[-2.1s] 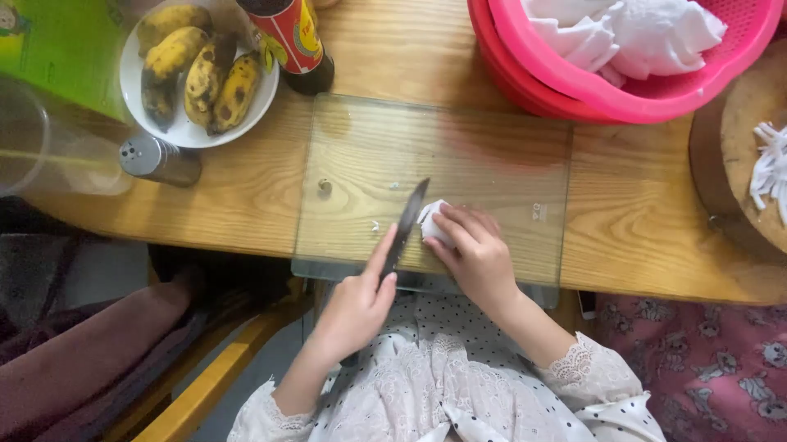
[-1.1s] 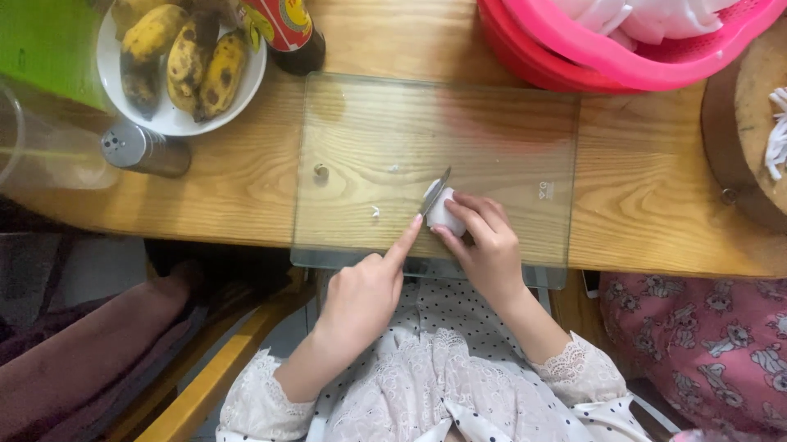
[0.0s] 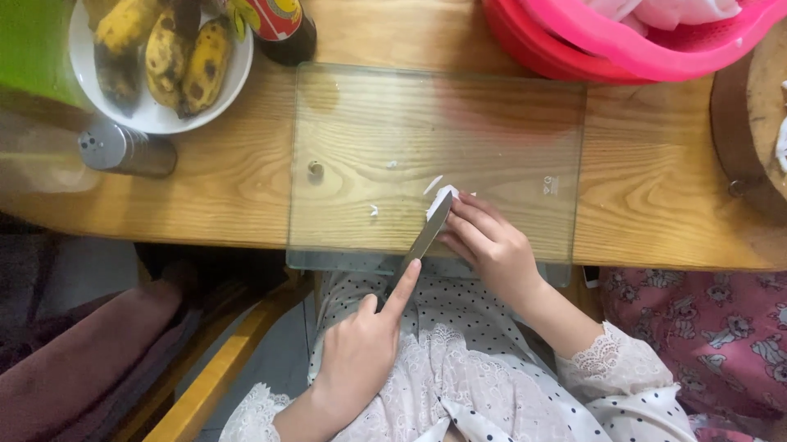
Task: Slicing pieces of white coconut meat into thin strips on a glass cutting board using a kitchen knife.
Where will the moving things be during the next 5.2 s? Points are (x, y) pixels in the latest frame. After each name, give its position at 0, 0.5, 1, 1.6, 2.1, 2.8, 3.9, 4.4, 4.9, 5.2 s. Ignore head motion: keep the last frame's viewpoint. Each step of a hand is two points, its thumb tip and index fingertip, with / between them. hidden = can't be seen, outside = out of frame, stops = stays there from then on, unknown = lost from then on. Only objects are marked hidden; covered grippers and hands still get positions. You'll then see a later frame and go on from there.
kitchen knife with black handle: (417, 252) (419, 251) (429, 224) (432, 214) (399, 231) (384, 255) (387, 238) (393, 238) (403, 239) (414, 247)
piece of white coconut meat: (444, 206) (442, 206) (446, 204) (448, 207) (461, 212) (444, 210) (458, 214) (470, 213) (457, 224) (454, 221)
left hand: (389, 317)/(416, 268) (383, 323)/(423, 270) (399, 293)/(430, 239) (410, 273)/(428, 219) (391, 280)/(396, 223) (367, 294)/(386, 260) (377, 291)/(378, 240) (380, 290)/(383, 240) (390, 288)/(395, 241) (395, 306)/(407, 258)
right hand: (439, 234)/(445, 218) (439, 233)/(446, 216) (443, 232)/(450, 217) (439, 230)/(444, 210) (458, 223)/(467, 202) (406, 256)/(407, 193) (497, 222)/(449, 207) (497, 231)/(507, 196) (444, 251)/(467, 206) (453, 250)/(452, 227)

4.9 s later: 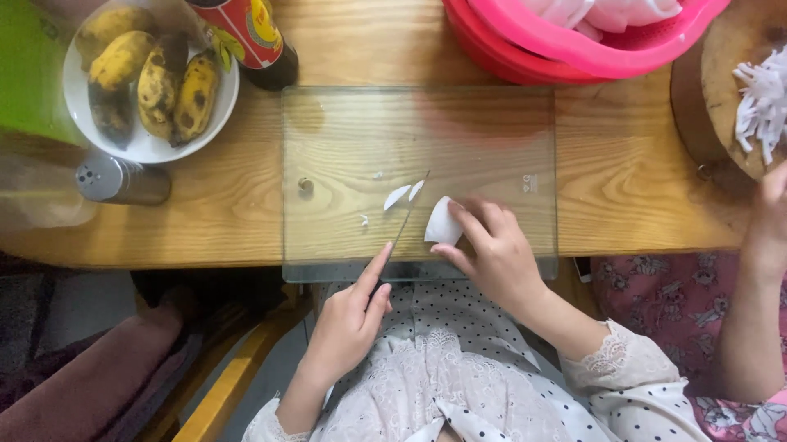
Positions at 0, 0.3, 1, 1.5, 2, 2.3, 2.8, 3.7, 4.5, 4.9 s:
kitchen knife with black handle: (395, 241) (406, 248) (413, 254) (420, 231) (400, 218) (395, 214) (385, 242) (383, 238) (416, 252) (420, 245)
piece of white coconut meat: (445, 222) (442, 219) (437, 211) (438, 210) (440, 215) (444, 218) (435, 221) (438, 217) (438, 209) (439, 207)
left hand: (386, 288)/(388, 243) (392, 307)/(400, 259) (389, 322)/(414, 274) (397, 303)/(421, 245) (388, 264)/(391, 214) (381, 265)/(382, 220) (371, 275)/(385, 237) (376, 295)/(371, 243) (398, 322)/(417, 268) (399, 316)/(421, 261)
right hand: (436, 249)/(453, 204) (444, 248)/(440, 225) (432, 240)/(437, 220) (432, 240)/(437, 218) (432, 239)/(441, 216) (454, 233)/(457, 210) (413, 212)/(415, 169) (438, 249)/(436, 231) (437, 240)/(439, 224) (436, 238)/(439, 224)

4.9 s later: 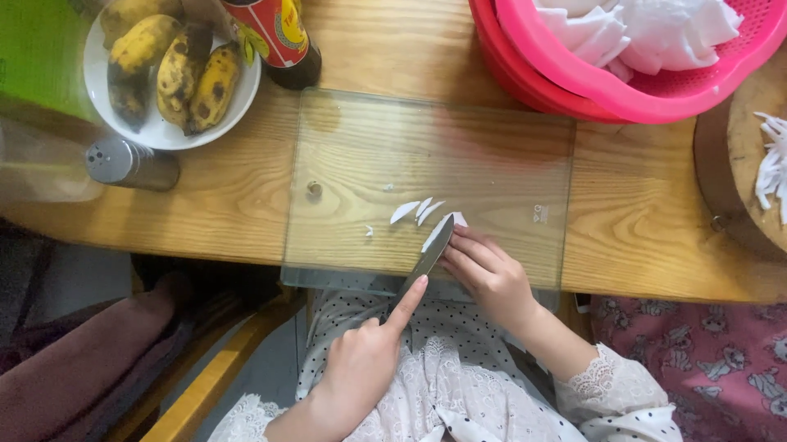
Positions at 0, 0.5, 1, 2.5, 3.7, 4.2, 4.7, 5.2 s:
kitchen knife with black handle: (422, 266) (424, 261) (427, 245) (417, 272) (428, 255) (432, 246) (428, 257) (402, 287)
left hand: (392, 335)/(420, 283) (393, 331)/(419, 273) (412, 293)/(422, 238) (399, 339)/(410, 290) (411, 320)/(423, 267) (417, 303)/(427, 252) (429, 302)/(439, 261) (387, 318)/(403, 294)

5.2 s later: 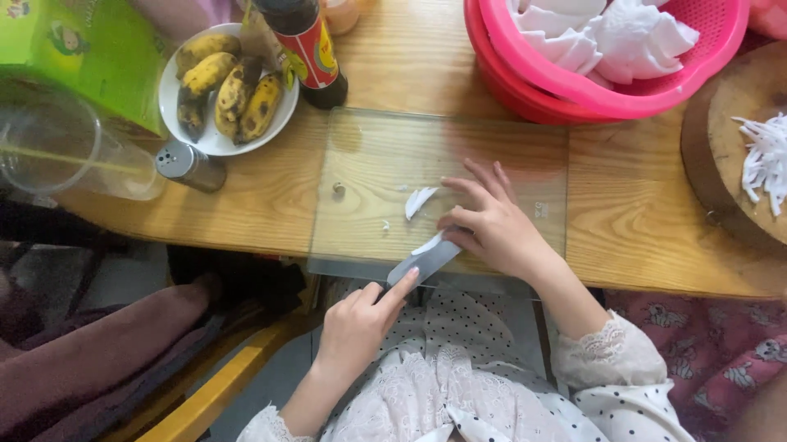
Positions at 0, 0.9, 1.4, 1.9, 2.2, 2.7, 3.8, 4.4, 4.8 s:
kitchen knife with black handle: (412, 268) (383, 261) (385, 262) (412, 262) (407, 262) (412, 259) (425, 238) (420, 236) (406, 260)
piece of white coconut meat: (453, 229) (449, 228) (432, 233) (433, 227) (432, 226) (432, 221) (440, 219) (433, 244) (434, 240)
left hand: (398, 298)/(413, 272) (364, 310)/(371, 271) (377, 305)/(374, 260) (369, 323)/(403, 280) (364, 326)/(399, 280) (369, 325)/(407, 279) (389, 294)/(423, 246) (399, 274)/(415, 240) (356, 290)/(400, 260)
right hand: (443, 236)/(445, 228) (459, 254)/(452, 232) (443, 255)/(427, 243) (441, 251)/(435, 249) (442, 249)/(430, 241) (445, 246)/(432, 239) (442, 246)/(434, 237) (439, 247)/(436, 240) (431, 239)/(432, 223)

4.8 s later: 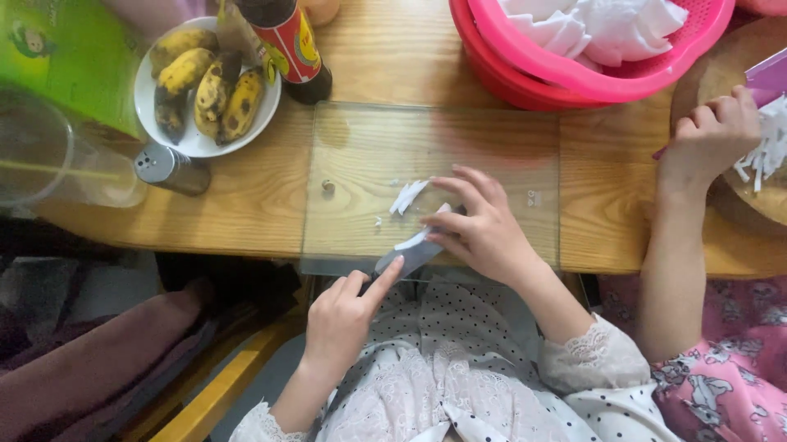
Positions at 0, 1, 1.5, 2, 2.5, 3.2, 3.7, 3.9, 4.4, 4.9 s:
kitchen knife with black handle: (402, 259) (383, 259) (396, 248) (407, 253) (407, 256) (423, 228) (414, 241) (419, 234) (429, 216) (416, 244)
piece of white coconut meat: (430, 238) (433, 226) (433, 217) (432, 213) (432, 212) (441, 210) (437, 212) (438, 211) stops
left hand: (352, 292)/(396, 260) (363, 310)/(369, 269) (373, 301)/(385, 259) (375, 317)/(399, 271) (377, 320)/(400, 273) (399, 288)/(419, 240) (390, 304)/(406, 255) (394, 292)/(412, 244) (407, 266)/(425, 221) (398, 283)/(398, 246)
right hand: (427, 237)/(427, 221) (439, 250)/(437, 231) (427, 243)/(425, 230) (438, 242)/(430, 232) (436, 237)/(426, 228) (441, 239)/(428, 228) (444, 238)/(428, 227) (443, 238)/(429, 225) (435, 234)/(428, 228) (455, 218)/(463, 204)

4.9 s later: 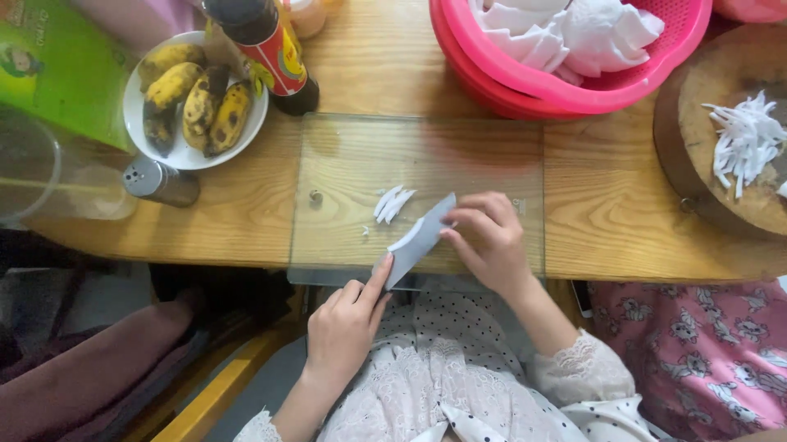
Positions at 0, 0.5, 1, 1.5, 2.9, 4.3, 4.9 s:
kitchen knife with black handle: (403, 255) (379, 280) (372, 280) (376, 254) (409, 248) (387, 275) (363, 262)
left hand: (386, 295)/(385, 258) (368, 313)/(352, 270) (357, 322)/(342, 273) (363, 304)/(364, 262) (384, 313)/(401, 261) (369, 309)/(374, 276) (349, 311)/(351, 273)
right hand: (441, 230)/(448, 217) (399, 218)/(405, 214) (431, 184)/(419, 167) (431, 254)/(418, 240) (433, 248)/(419, 237) (406, 234)/(408, 228) (434, 220)/(425, 199)

